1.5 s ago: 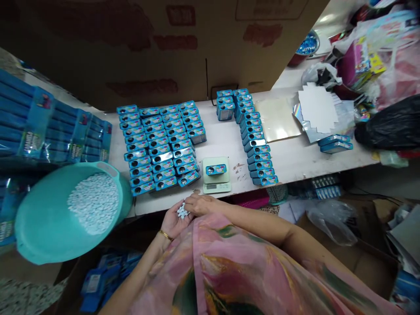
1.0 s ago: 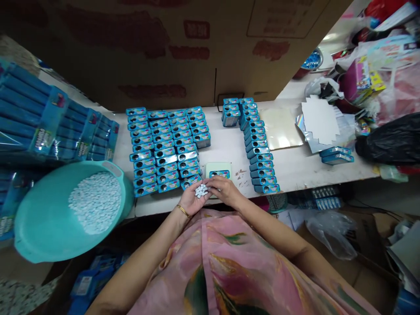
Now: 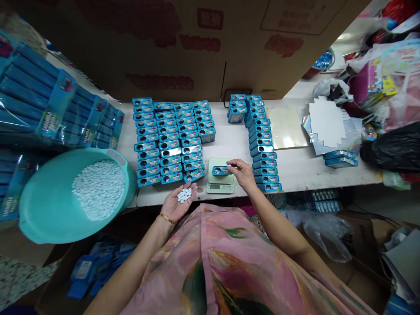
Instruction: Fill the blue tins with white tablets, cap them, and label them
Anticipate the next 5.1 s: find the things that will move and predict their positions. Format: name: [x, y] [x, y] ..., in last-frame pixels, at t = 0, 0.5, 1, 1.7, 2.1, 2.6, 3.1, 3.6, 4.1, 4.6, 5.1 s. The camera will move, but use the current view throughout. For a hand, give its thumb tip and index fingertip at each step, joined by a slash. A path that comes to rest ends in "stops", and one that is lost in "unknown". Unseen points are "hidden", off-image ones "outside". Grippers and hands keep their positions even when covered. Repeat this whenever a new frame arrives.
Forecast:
blue tin: [221, 171] [221, 171] [221, 171] [221, 171] [221, 171] [221, 171] [221, 170] [208, 140] stops
blue tin: [238, 113] [238, 113] [238, 113] [238, 113] [238, 113] [238, 113] [238, 113] [238, 113] [235, 112] [232, 122] [220, 171]
handful of white tablets: [184, 195] [186, 198] [188, 198] [192, 204] [194, 194] [174, 201] [172, 200] [162, 204] [161, 207] [164, 212] [175, 203]
left hand: [183, 187]/[188, 182] [185, 190]/[189, 185] [188, 191]/[193, 186] [195, 195]/[198, 191] [194, 185]/[200, 181] [173, 194]/[178, 188] [171, 194]/[176, 187] [160, 197]/[164, 188] [159, 200]/[164, 193] [162, 205]/[166, 196] [175, 195]/[181, 188]
right hand: [228, 167]/[226, 164] [225, 170]/[223, 168] [233, 173]/[228, 172] [199, 203]/[196, 203] [223, 171]/[219, 171] [241, 169]/[238, 166] [227, 175]/[223, 163] [220, 133]/[216, 128] [237, 115]/[230, 106] [238, 120]/[234, 124] [219, 179]/[216, 180]

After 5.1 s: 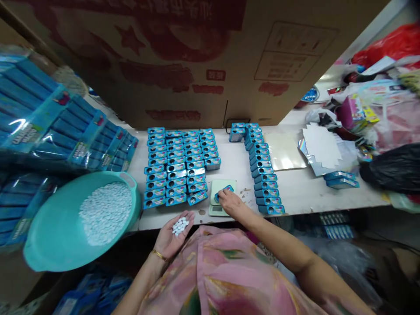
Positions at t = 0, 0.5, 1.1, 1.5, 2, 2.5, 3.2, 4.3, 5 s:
blue tin: [224, 192] [221, 195] [222, 195] [222, 195] [222, 195] [222, 195] [222, 195] [222, 196] [201, 196]
handful of white tablets: [180, 226] [181, 232] [191, 228] [191, 227] [187, 236] [190, 235] [191, 230] [106, 221] [161, 210]
left hand: [180, 218]/[185, 210] [181, 224]/[187, 216] [191, 221]/[197, 214] [192, 219]/[198, 213] [191, 224]/[198, 218] [194, 224]/[200, 217] [194, 220]/[201, 213] [106, 211]/[110, 208] unknown
right hand: [222, 201]/[219, 202] [228, 199]/[221, 198] [218, 209]/[212, 205] [220, 199]/[214, 199] [194, 233]/[192, 233] [196, 231]/[197, 232] [227, 197]/[224, 197] [226, 200]/[223, 189] [208, 205]/[190, 206]

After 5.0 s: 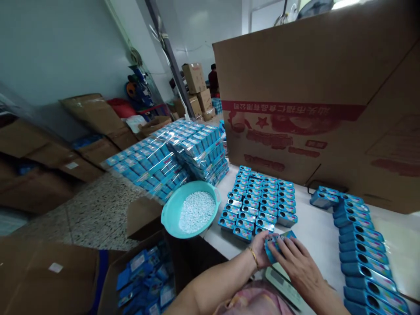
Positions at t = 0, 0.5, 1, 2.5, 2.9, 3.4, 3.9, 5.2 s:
blue tin: [279, 242] [277, 249] [297, 255] [300, 256] [300, 256] [299, 258] [283, 222] [284, 223]
blue tin: [325, 199] [325, 199] [325, 199] [325, 199] [325, 199] [325, 199] [325, 199] [319, 236]
blue tin: [329, 192] [329, 192] [329, 192] [329, 192] [329, 192] [329, 192] [329, 192] [319, 229]
handful of white tablets: [237, 232] [264, 246] [260, 254] [261, 271] [259, 267] [268, 254] [248, 259] hidden
right hand: [284, 257]/[267, 244] [291, 257]/[281, 244] [300, 264]/[304, 255] [298, 259]/[292, 255] [307, 257]/[303, 252] [296, 260]/[297, 242] [289, 230]/[286, 219] [327, 242]/[318, 229]

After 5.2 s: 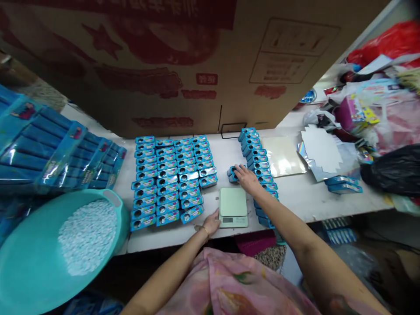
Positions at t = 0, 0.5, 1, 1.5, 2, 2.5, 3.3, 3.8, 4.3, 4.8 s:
blue tin: [234, 177] [238, 202] [244, 205] [244, 205] [244, 205] [244, 205] [239, 204] [228, 217] [241, 205] [244, 206]
handful of white tablets: hidden hidden [213, 234] [211, 243] [216, 233] [211, 233] [212, 228] [219, 214] [212, 221] [213, 248]
right hand: [240, 178]/[233, 171] [243, 204]/[234, 195] [223, 237]/[219, 228] [213, 247]/[210, 243] [240, 208]/[235, 205] [268, 211]/[262, 208] [242, 208]/[241, 198] [237, 221]/[228, 210] [244, 208]/[244, 199] [211, 251]/[210, 242]

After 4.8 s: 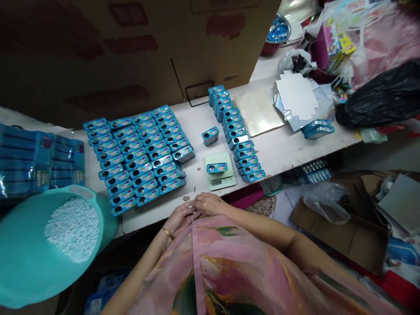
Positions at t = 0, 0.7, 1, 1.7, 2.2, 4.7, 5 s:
blue tin: [217, 168] [217, 168] [217, 168] [217, 168] [217, 168] [184, 161] [185, 161]
left hand: [197, 208]/[199, 200] [193, 207]/[196, 200] [196, 206]/[198, 200] [198, 211]/[200, 204] [195, 211]/[199, 200] [89, 230]/[78, 229] [92, 234]/[80, 230]
right hand: [194, 213]/[193, 207] [214, 181]/[208, 180] [206, 193]/[201, 190] [197, 207]/[195, 206] [201, 200]/[195, 197] [191, 162]/[182, 155] [195, 157]/[188, 148]

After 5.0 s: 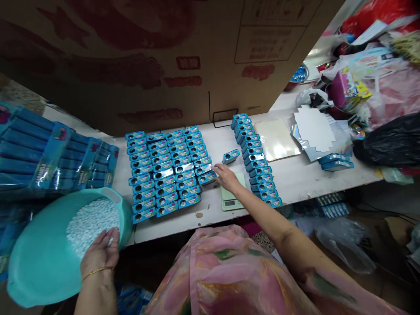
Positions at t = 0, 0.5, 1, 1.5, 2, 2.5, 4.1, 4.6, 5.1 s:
blue tin: [231, 157] [233, 168] [234, 190] stops
left hand: [114, 238]/[106, 233] [114, 235]/[106, 228] [199, 209]/[210, 209] [200, 216]/[211, 215] [189, 220]/[195, 216] [191, 220]/[197, 215] [117, 221]/[115, 225] unknown
right hand: [217, 175]/[211, 167] [236, 173]/[233, 162] [205, 225]/[198, 218] [205, 233]/[204, 232] [251, 192]/[249, 191] [232, 191]/[229, 188] [245, 205]/[243, 196] [248, 205]/[248, 198] [167, 244]/[163, 237]

